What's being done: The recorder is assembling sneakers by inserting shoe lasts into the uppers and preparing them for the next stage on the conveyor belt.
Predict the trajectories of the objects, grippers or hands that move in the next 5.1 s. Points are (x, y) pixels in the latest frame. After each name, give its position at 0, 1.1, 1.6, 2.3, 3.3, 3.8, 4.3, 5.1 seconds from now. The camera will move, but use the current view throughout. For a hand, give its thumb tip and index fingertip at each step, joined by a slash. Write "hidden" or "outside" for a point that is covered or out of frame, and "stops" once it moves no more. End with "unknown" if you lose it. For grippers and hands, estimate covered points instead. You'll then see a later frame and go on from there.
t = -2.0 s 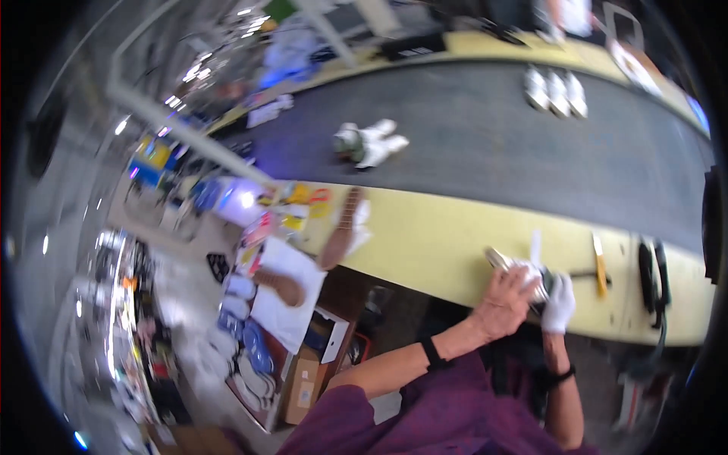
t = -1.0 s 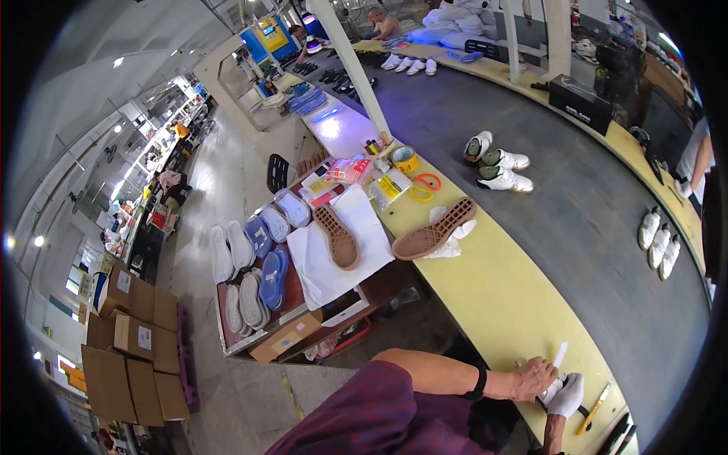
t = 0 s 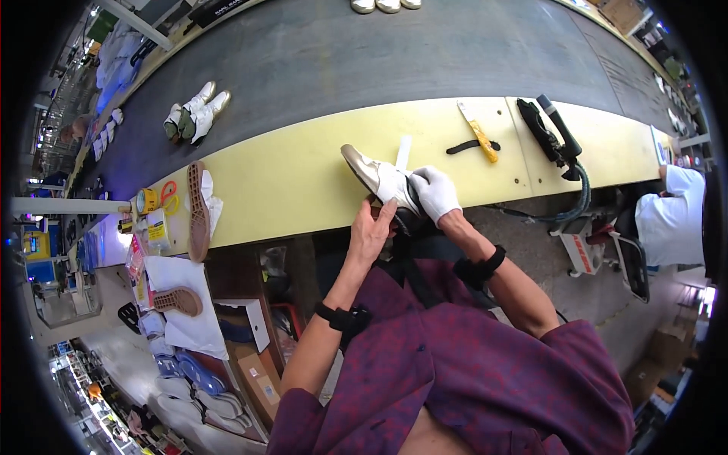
white and gold sneaker with open strap: (387, 185) (380, 167) (371, 166) (356, 162) stops
crumpled white tissue paper: (212, 205) (212, 205) (212, 205) (197, 186) (282, 216) (304, 220) (305, 233) (275, 259)
brown rubber sole: (198, 213) (198, 213) (198, 213) (187, 191) (189, 209) stops
left hand: (395, 202)/(380, 200) (382, 184)/(366, 179) (260, 194)/(243, 190) (201, 206)/(198, 203) (270, 201)/(281, 199) (283, 222)/(292, 209) (287, 207)/(298, 212) (195, 224)/(187, 222)
right hand: (410, 176)/(412, 176) (402, 184)/(403, 184) (400, 177)/(402, 179) (217, 206)/(228, 197) (290, 215)/(292, 211) (323, 259)/(330, 241) (322, 267)/(328, 255) (287, 258)/(289, 260)

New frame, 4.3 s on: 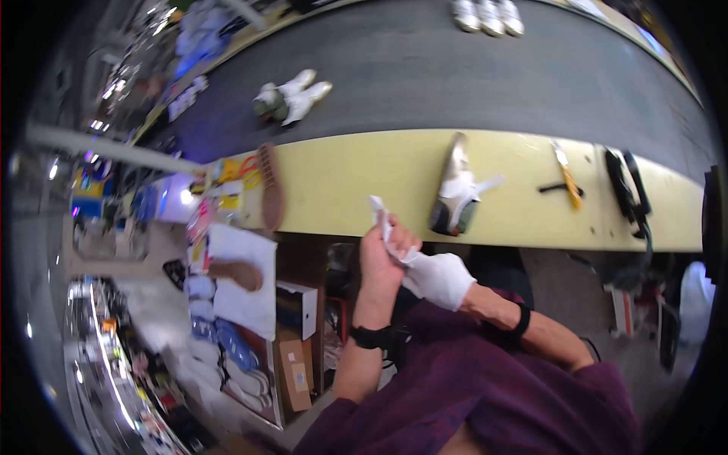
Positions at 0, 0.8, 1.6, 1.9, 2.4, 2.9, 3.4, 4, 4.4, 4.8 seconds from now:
crumpled white tissue paper: (395, 242) (358, 260) (322, 167) (328, 176) (308, 198) (403, 232) (470, 265) (478, 256) (481, 237) (461, 222)
brown rubber sole: (271, 188) (271, 188) (288, 176) (293, 167) (287, 178) (293, 188) stops
left hand: (380, 213)/(392, 221) (268, 207)/(260, 202) (311, 201)/(313, 200) (305, 195)/(310, 199) (297, 206)/(290, 193) (394, 243)/(401, 233) (462, 262)/(462, 261) (463, 249)/(458, 244) (446, 228)/(444, 207) (449, 223)/(433, 188)
right hand: (402, 278)/(410, 268) (367, 262)/(368, 264) (307, 180)/(327, 169) (320, 166)/(339, 176) (305, 194)/(315, 198) (401, 238)/(403, 233) (479, 271)/(482, 255) (487, 256)/(494, 243) (480, 240)/(481, 237) (461, 219)/(462, 223)

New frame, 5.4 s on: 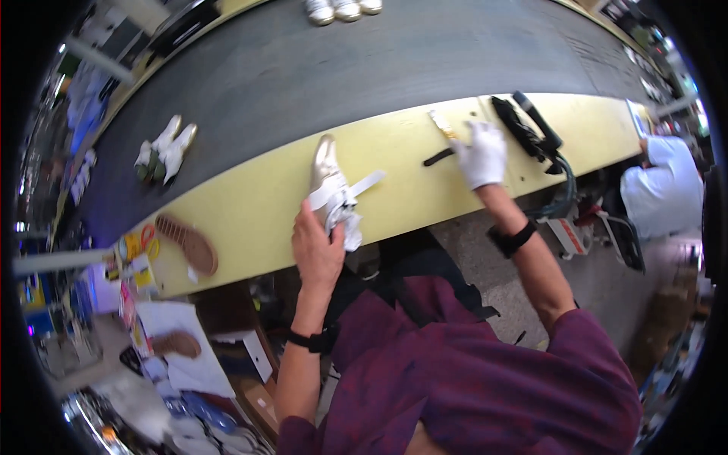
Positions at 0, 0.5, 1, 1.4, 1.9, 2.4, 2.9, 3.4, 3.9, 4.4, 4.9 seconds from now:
crumpled white tissue paper: (347, 222) (347, 222) (347, 222) (346, 228) (349, 222) (351, 224) (337, 213) (350, 193) (382, 207) (369, 208) (353, 212)
yellow-handled knife: (446, 129) (441, 136) (378, 225) (369, 233) (365, 226) (371, 225) (349, 223) (382, 222) (406, 224) (389, 219) (373, 216)
left hand: (337, 225)/(304, 199) (340, 226)/(304, 199) (341, 227)/(302, 198) (328, 215)/(304, 197) (321, 200)/(309, 199) (316, 190)/(315, 194) (314, 194)/(321, 197) (328, 198)/(324, 193) (364, 211)/(322, 192) (355, 221)/(316, 190) (349, 227)/(311, 193)
right hand: (450, 144)/(460, 135) (450, 147)/(461, 142) (393, 232)/(400, 229) (380, 239)/(389, 236) (372, 234)/(385, 233) (376, 225)/(388, 222) (358, 223)/(368, 232) (386, 222)/(396, 227) (408, 228)/(416, 232) (390, 225)/(401, 226) (367, 221)/(377, 222)

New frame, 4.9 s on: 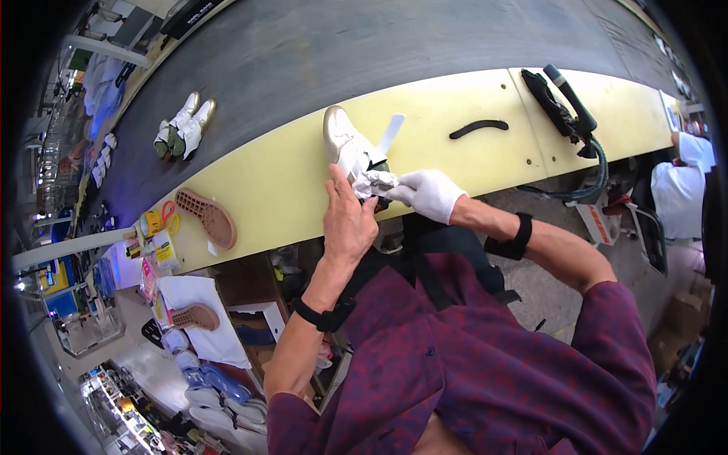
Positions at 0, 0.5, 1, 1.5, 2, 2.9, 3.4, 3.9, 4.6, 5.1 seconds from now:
white and gold sneaker with open strap: (351, 154) (351, 154) (352, 152) (360, 154) (356, 157) (375, 171) stops
crumpled white tissue paper: (374, 184) (372, 178) (380, 178) (387, 178) (379, 182) (396, 193) (396, 198) hidden hidden hidden
yellow-handled knife: (395, 190) (386, 189) (417, 207) (407, 188) (386, 191) (409, 207) (438, 207) (421, 211) (411, 203) (408, 212)
left hand: (370, 200)/(330, 165) (365, 190)/(328, 165) (366, 187)/(326, 160) (380, 198)/(330, 158) (379, 203)/(327, 160) (349, 160)/(366, 157) (350, 161)/(372, 161) (350, 163)/(368, 161) (347, 172)/(375, 164) (361, 178)/(367, 163)
right hand: (389, 195)/(399, 196) (381, 194)/(389, 194) (420, 209)/(432, 212) (408, 195)/(424, 194) (383, 193)/(396, 201) (410, 216)/(421, 217) (443, 219)/(456, 221) (421, 220)/(438, 221) (411, 210)/(422, 221) (405, 219)/(412, 235)

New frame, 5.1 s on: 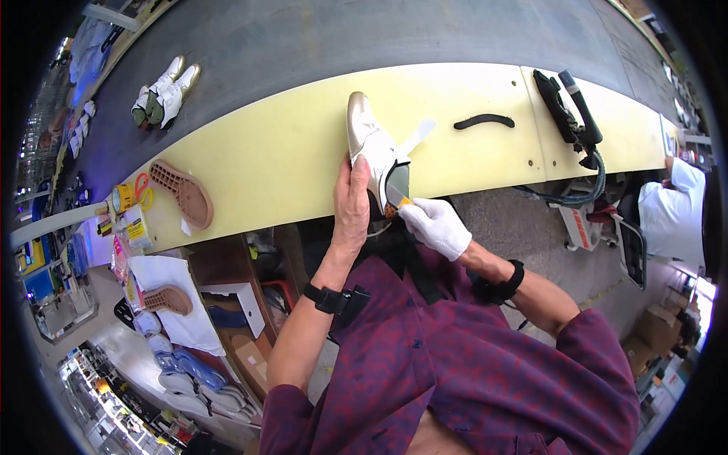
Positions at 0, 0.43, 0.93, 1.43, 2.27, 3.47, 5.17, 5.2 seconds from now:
white and gold sneaker with open strap: (375, 154) (372, 152) (368, 153) (371, 153) (373, 151) (396, 154) (360, 149) (358, 149)
yellow-handled knife: (404, 201) (399, 203) (398, 197) (408, 194) (400, 187) (438, 196) (495, 89) (493, 88)
left hand: (359, 161)/(364, 145) (362, 162)/(361, 143) (354, 159)/(357, 142) (338, 153)/(357, 145) (341, 150)/(364, 139) (373, 162)/(380, 147) (351, 157)/(346, 176) (349, 160)/(339, 175)
right hand: (401, 208)/(405, 225) (396, 208)/(401, 225) (398, 200)/(406, 227) (409, 202)/(424, 207) (399, 193)/(418, 212) (451, 194)/(468, 207) (501, 110)/(506, 100) (503, 110)/(507, 96)

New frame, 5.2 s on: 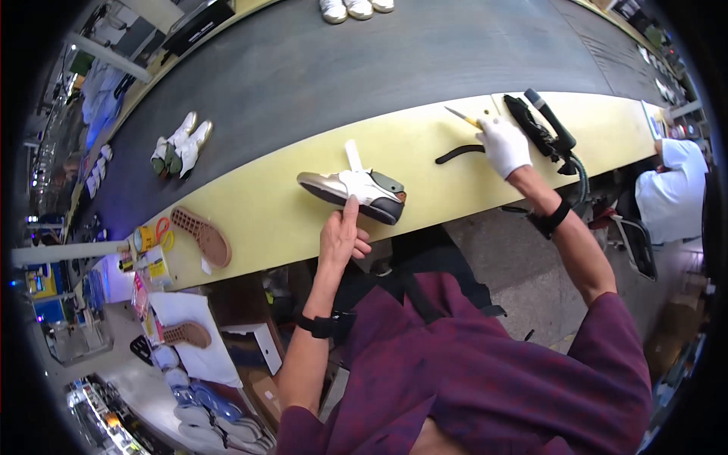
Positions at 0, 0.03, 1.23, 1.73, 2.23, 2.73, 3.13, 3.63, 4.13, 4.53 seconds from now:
white and gold sneaker with open strap: (355, 192) (353, 193) (381, 187) (377, 187) (368, 186) (364, 187) (363, 186) (361, 188) (379, 178) (389, 181)
black steam iron with hose: (541, 126) (541, 126) (423, 178) (416, 176) (405, 165) (403, 161) (401, 161) (397, 155) (461, 145) (534, 118)
left hand: (347, 200)/(346, 218) (345, 203)/(339, 217) (355, 227)/(344, 200) (351, 227)/(345, 202) (349, 239)/(336, 209) (360, 246)/(339, 211) (360, 244)/(334, 210) (343, 242)/(314, 212) (377, 197)/(355, 192) (389, 199)/(358, 184)
right hand: (476, 139)/(479, 129) (479, 138)/(481, 125) (408, 190)/(424, 175) (400, 190)/(421, 182) (392, 172)/(415, 168) (390, 176)/(416, 169) (389, 175)/(414, 168) (382, 172)/(408, 163) (445, 151)/(460, 151) (517, 98)/(526, 98)

